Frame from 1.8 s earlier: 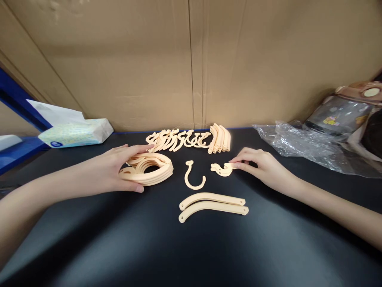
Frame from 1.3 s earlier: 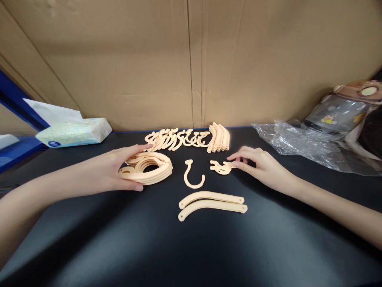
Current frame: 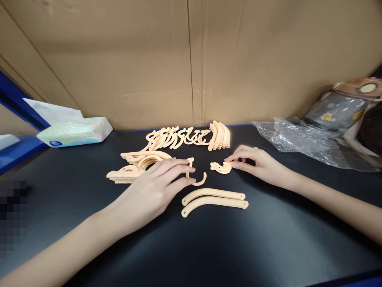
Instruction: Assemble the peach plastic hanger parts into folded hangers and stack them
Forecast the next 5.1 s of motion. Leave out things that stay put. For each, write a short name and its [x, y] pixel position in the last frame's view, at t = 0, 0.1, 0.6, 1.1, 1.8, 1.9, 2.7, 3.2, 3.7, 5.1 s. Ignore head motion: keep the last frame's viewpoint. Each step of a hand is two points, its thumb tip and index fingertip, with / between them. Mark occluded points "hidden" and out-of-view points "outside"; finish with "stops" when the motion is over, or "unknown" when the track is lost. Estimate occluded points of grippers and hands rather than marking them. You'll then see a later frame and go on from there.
peach plastic hanger hook: [189, 175] [189, 175] [190, 174] [192, 173] [207, 195] [206, 197] [206, 210] [206, 209] [209, 172] [214, 192]
left hand: [180, 183]/[195, 182] [183, 183]/[193, 181] [184, 181]/[194, 180] [183, 181]/[190, 181] [201, 212]/[208, 209] [202, 214]/[207, 209] [197, 220]/[206, 224] [198, 224]/[206, 227] [202, 211]/[207, 198] [213, 211]/[203, 211]
right hand: [231, 164]/[224, 162] [232, 164]/[224, 162] [233, 159]/[228, 158] [234, 159]/[228, 158] [223, 192]/[207, 170] [222, 191]/[207, 172] [224, 190]/[222, 190] [227, 191]/[227, 195] [233, 179]/[241, 187] [226, 187]/[221, 191]

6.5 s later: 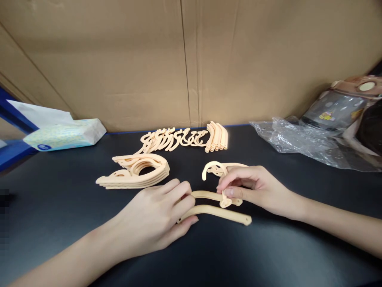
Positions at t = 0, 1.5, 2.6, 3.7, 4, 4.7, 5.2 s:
peach plastic hanger hook: [220, 171] [221, 169] [219, 171] [218, 177] [218, 184] [218, 191] [217, 194]
curved peach hanger arm: [215, 211] [160, 204] [175, 196] [183, 205] [183, 209] [180, 212] [179, 212]
left hand: [193, 213]/[186, 212] [195, 217]/[195, 211] [197, 197]/[187, 207] [199, 213]/[204, 212] [204, 219]/[211, 205] [205, 227]/[213, 210] [206, 224]/[210, 209]
right hand: [223, 193]/[220, 193] [222, 192]/[223, 191] [215, 187]/[210, 186] [216, 191]/[212, 190] [218, 197]/[212, 197] [215, 198]/[210, 199] [215, 197]/[210, 200]

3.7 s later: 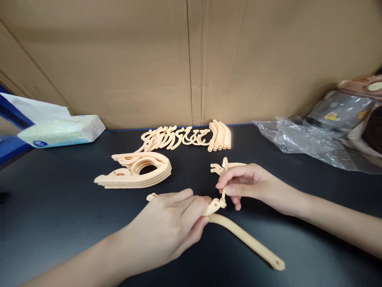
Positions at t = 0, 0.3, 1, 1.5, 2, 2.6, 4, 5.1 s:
peach plastic hanger hook: [225, 177] [224, 185] [224, 193] [223, 195] [221, 194] [220, 199] [203, 177] [198, 177]
curved peach hanger arm: [186, 206] [187, 210] [183, 214] [183, 215] [179, 214] [176, 215] [170, 231] [162, 243]
curved peach hanger arm: [240, 232] [240, 232] [240, 232] [240, 232] [240, 232] [240, 232] [235, 221] [240, 211]
left hand: [204, 215]/[209, 215] [210, 222]/[217, 206] [212, 231]/[220, 212] [212, 227]/[216, 211] [210, 223]/[213, 210] [207, 223]/[211, 207] [198, 203]/[197, 205] [202, 198]/[213, 201]
right hand: [223, 192]/[218, 191] [225, 199]/[218, 198] [222, 200]/[216, 201] [221, 199]/[216, 202] [220, 196]/[216, 200] [218, 201]/[216, 205] [222, 224]/[212, 218] [225, 221]/[223, 213]

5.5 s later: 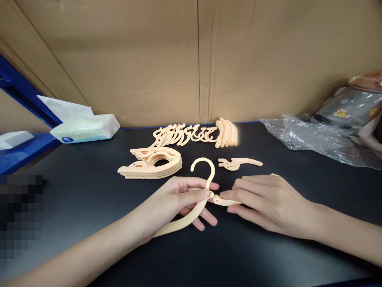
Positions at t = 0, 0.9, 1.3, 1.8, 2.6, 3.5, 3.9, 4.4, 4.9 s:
peach plastic hanger hook: [211, 170] [226, 168] [224, 171] [224, 172] [227, 171] [226, 172] [227, 173] [228, 176] [230, 176]
curved peach hanger arm: [181, 223] [194, 218] [196, 221] [197, 222] [197, 222] [196, 221] [197, 221] [200, 221] [201, 222]
curved peach hanger arm: [242, 200] [253, 190] [253, 195] [252, 199] [250, 209] [250, 207] [250, 206] [248, 200] [234, 179]
left hand: [215, 190]/[222, 187] [232, 190]/[234, 190] [231, 194]/[231, 197] [228, 196]/[230, 200] [232, 189]/[232, 193] [228, 190]/[233, 196] [228, 191]/[234, 198] [232, 192]/[227, 218] [236, 196]/[227, 219]
right hand: [232, 207]/[225, 201] [240, 196]/[242, 197] [238, 205]/[234, 200] [238, 209]/[234, 202] [238, 213]/[238, 211] [236, 213]/[234, 212] [237, 211]/[241, 214] [236, 207]/[246, 205] [237, 197]/[237, 190]

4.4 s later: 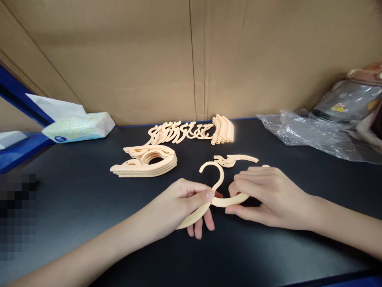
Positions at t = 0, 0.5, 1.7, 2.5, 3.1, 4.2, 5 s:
peach plastic hanger hook: [221, 173] [222, 173] [226, 177] [229, 178] [229, 179] [233, 179] [233, 180]
curved peach hanger arm: [191, 219] [191, 221] [230, 196] [234, 194] [237, 197] [241, 198] [241, 198]
curved peach hanger arm: [242, 197] [227, 176] [226, 170] [232, 171] [237, 172] stops
small peach hanger end clip: [235, 158] [235, 158] [235, 158] [235, 158] [235, 157] [238, 157] [228, 163]
left hand: [224, 190]/[219, 216] [227, 194]/[219, 217] [210, 195]/[211, 193] [211, 195]/[215, 194] [215, 201]/[219, 196] [217, 202]/[227, 188] [216, 199]/[228, 177]
right hand: [228, 205]/[239, 203] [229, 194]/[229, 187] [243, 175]/[236, 171] [243, 174]/[234, 173] [249, 157]/[244, 152] [244, 158]/[243, 161] [241, 171]/[244, 174]

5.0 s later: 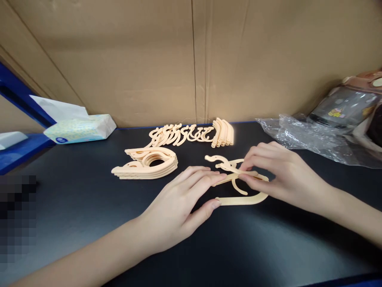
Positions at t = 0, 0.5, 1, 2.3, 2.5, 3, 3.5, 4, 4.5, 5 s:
peach plastic hanger hook: [234, 183] hidden hidden [236, 169] [236, 169] [234, 168] [232, 171] [232, 171] [231, 173] [232, 178]
curved peach hanger arm: [242, 201] [240, 202] [234, 203] [232, 196] [232, 196] [232, 197] [230, 203] [230, 202] [230, 205] [231, 206]
curved peach hanger arm: [240, 175] [238, 175] [238, 174] [241, 158] [240, 158] [238, 158] [236, 159] [237, 159] [236, 162] [237, 169]
small peach hanger end clip: [229, 166] [211, 183] [199, 189] [205, 194] [205, 195] [205, 200] [206, 204] [207, 204] [209, 207] [211, 208]
left hand: [217, 201]/[229, 180] [215, 189]/[223, 180] [201, 179]/[200, 184] [206, 195]/[199, 207] [206, 198]/[200, 207] [216, 208]/[203, 207] [223, 211]/[204, 211] [223, 209]/[200, 212] [216, 211]/[198, 214] [219, 212]/[198, 212]
right hand: [242, 174]/[244, 177] [230, 207]/[232, 198] [232, 203]/[237, 207] [233, 199]/[223, 193] [232, 198]/[221, 191] [232, 201]/[223, 192] [229, 204]/[223, 198] [230, 204]/[223, 197] [231, 207]/[222, 201] [232, 211]/[223, 209]

